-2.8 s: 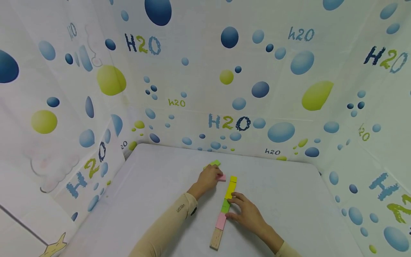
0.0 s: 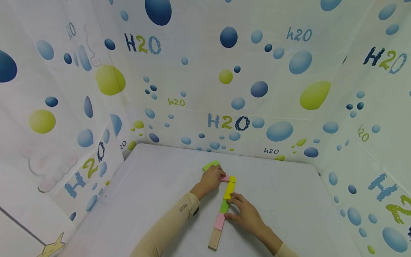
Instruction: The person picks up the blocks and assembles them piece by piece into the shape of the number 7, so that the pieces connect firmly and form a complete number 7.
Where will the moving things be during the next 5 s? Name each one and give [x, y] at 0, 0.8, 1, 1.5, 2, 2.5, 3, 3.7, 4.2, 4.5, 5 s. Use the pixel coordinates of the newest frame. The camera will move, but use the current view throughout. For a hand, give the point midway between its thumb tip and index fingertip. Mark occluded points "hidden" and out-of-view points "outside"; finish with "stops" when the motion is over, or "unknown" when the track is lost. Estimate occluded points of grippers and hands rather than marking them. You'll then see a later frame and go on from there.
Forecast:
left hand: [218, 177] [218, 177] [218, 178] [219, 177] [218, 177] [219, 178] [218, 175] [218, 178] [216, 173] [209, 167] [204, 166]

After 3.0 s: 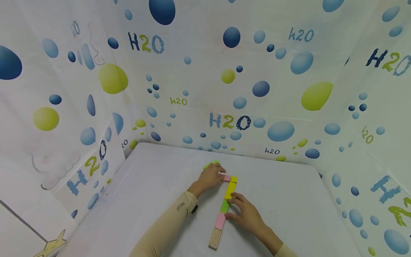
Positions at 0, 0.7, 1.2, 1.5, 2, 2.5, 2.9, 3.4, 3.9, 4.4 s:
left hand: [219, 175] [220, 178] [218, 173] [211, 166] [205, 166] [204, 166] [204, 168] [203, 169] stops

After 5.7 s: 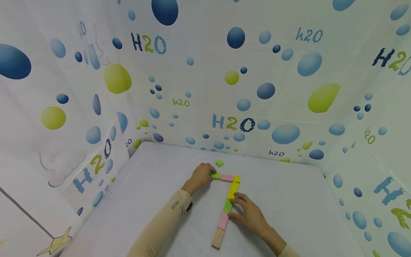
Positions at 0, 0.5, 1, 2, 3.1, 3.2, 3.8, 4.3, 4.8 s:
left hand: [208, 176] [209, 176] [209, 176] [212, 175] [214, 164] [215, 164] [216, 166] stops

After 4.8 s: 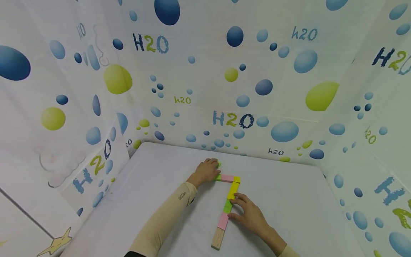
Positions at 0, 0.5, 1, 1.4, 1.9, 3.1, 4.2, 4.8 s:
small green square block: [219, 164] [218, 165] [216, 165] [213, 164] [210, 164] [207, 166] [205, 169] [205, 171]
left hand: [214, 167] [213, 168] [211, 167] [208, 165] [205, 166] [201, 169] [198, 172] [198, 174]

